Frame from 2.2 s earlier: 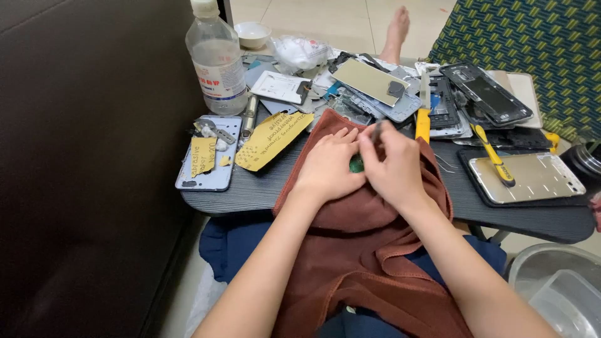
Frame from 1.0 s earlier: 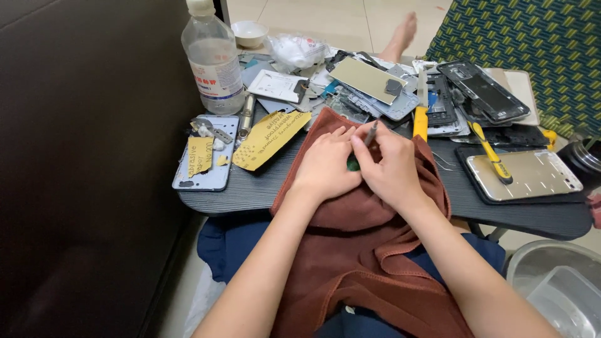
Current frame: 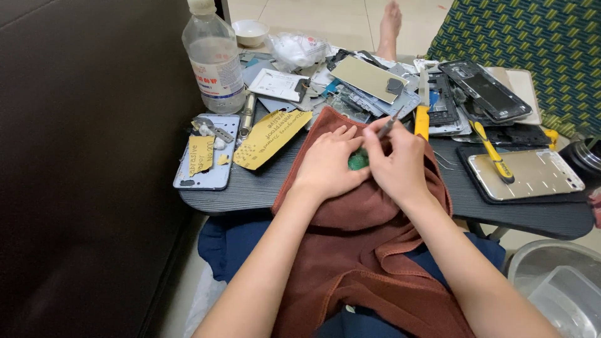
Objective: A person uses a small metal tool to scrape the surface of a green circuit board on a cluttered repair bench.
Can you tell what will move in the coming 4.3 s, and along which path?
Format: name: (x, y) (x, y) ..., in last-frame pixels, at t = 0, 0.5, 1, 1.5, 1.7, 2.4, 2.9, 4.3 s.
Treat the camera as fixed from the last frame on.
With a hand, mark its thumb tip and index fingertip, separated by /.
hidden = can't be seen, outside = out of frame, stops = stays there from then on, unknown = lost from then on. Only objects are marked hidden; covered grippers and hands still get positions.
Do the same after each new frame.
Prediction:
right hand: (367, 131)/(366, 133) (355, 136)/(353, 142) (359, 130)/(359, 142) (369, 125)/(368, 131) (363, 126)/(362, 135) (363, 126)/(361, 133) (360, 127)/(358, 140) (362, 125)/(358, 144)

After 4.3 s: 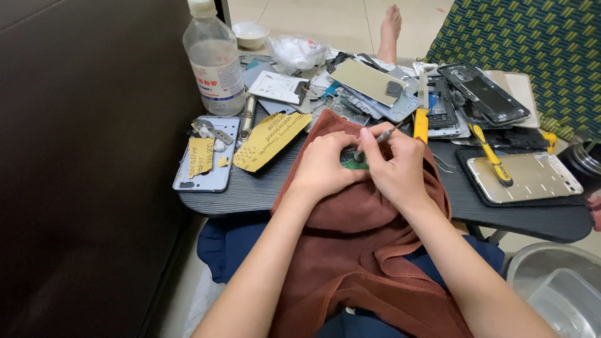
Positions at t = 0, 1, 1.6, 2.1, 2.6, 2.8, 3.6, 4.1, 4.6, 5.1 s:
small metal screwdriver tool: (381, 138) (387, 159) (390, 155) (395, 153) (392, 159) (396, 154) (396, 155) (389, 158) (391, 158) (374, 145)
left hand: (367, 175)/(361, 149) (367, 175)/(360, 148) (368, 176)/(361, 149) (370, 176)/(361, 149) (368, 176)/(360, 150) (370, 176)/(359, 149) (370, 177)/(360, 151) (369, 176)/(359, 149) (370, 175)/(360, 151) (369, 175)/(360, 135)
right hand: (362, 125)/(359, 144) (359, 133)/(360, 149) (371, 124)/(366, 145) (380, 122)/(373, 144) (365, 128)/(362, 156) (376, 126)/(369, 149) (377, 126)/(368, 149) (362, 130)/(359, 149) (362, 133)/(358, 152) (350, 145)/(357, 129)

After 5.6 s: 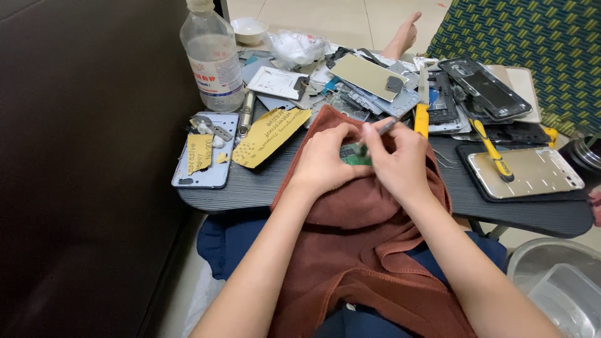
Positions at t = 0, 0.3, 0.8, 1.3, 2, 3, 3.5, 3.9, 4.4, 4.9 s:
right hand: (365, 124)/(360, 135) (368, 121)/(362, 137) (363, 125)/(359, 140) (362, 126)/(360, 147) (366, 123)/(361, 138) (362, 128)/(362, 142) (355, 134)/(356, 149) (356, 135)/(357, 151) (371, 129)/(367, 145) (367, 130)/(364, 148)

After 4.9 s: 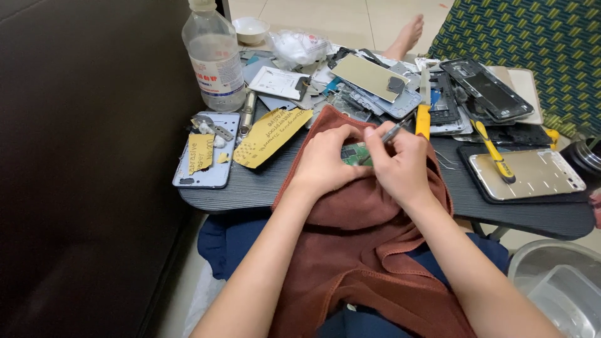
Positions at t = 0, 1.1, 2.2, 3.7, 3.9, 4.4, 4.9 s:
small metal screwdriver tool: (387, 135) (392, 133) (385, 134) (357, 124) (348, 137) (353, 137) (355, 138)
green circuit board: (356, 154) (358, 155) (358, 155) (334, 162) stops
left hand: (370, 173)/(360, 139) (372, 172)/(360, 140) (368, 170)/(361, 137) (342, 169)/(340, 135) stops
right hand: (368, 130)/(365, 148) (379, 125)/(375, 144) (367, 128)/(363, 138) (339, 122)/(344, 136) (329, 133)/(334, 148) (337, 134)/(337, 149) (338, 131)/(336, 149)

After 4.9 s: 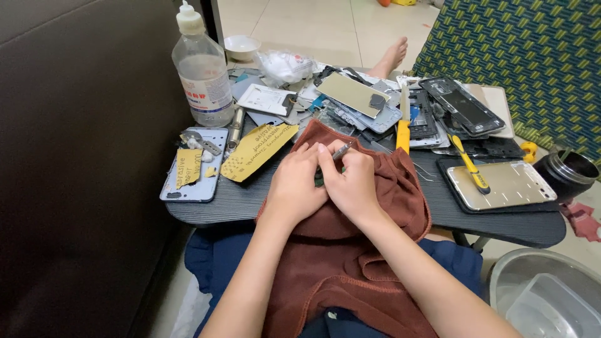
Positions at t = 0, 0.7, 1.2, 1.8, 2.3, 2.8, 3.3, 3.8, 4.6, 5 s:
left hand: (327, 182)/(324, 151) (331, 183)/(323, 153) (329, 182)/(322, 152) (330, 183)/(322, 153) (329, 183)/(322, 153) (329, 182)/(323, 151) (330, 183)/(309, 142) (329, 182)/(307, 140) (327, 184)/(311, 152) (270, 189)/(292, 166)
right hand: (322, 148)/(320, 165) (328, 146)/(327, 164) (329, 143)/(328, 161) (328, 147)/(326, 165) (329, 145)/(327, 163) (319, 149)/(319, 163) (335, 139)/(326, 148) (327, 145)/(323, 156) (326, 149)/(327, 154) (325, 150)/(326, 157)

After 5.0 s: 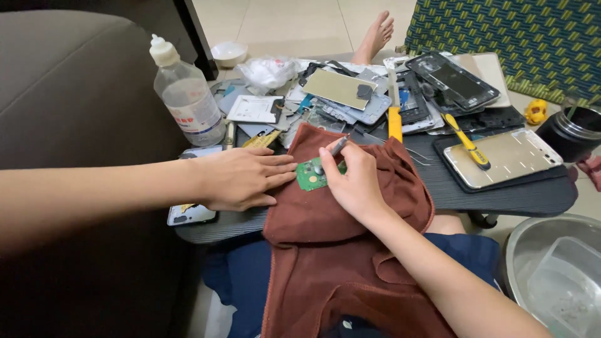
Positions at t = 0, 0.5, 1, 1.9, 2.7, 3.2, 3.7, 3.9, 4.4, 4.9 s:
small metal screwdriver tool: (335, 149) (339, 149) (341, 149) (332, 154) (328, 155) (328, 155) (335, 152) (322, 161) (327, 155) (337, 150)
left hand: (273, 198)/(292, 171) (270, 204)/(291, 180) (265, 202)/(291, 181) (293, 217)/(312, 182) stops
right hand: (321, 151)/(324, 157) (326, 151)/(328, 157) (326, 151)/(327, 157) (319, 156)/(318, 162) (314, 157)/(313, 160) (314, 156)/(313, 161) (321, 151)/(318, 162) (307, 162)/(306, 168) (312, 158)/(309, 164) (327, 148)/(323, 154)

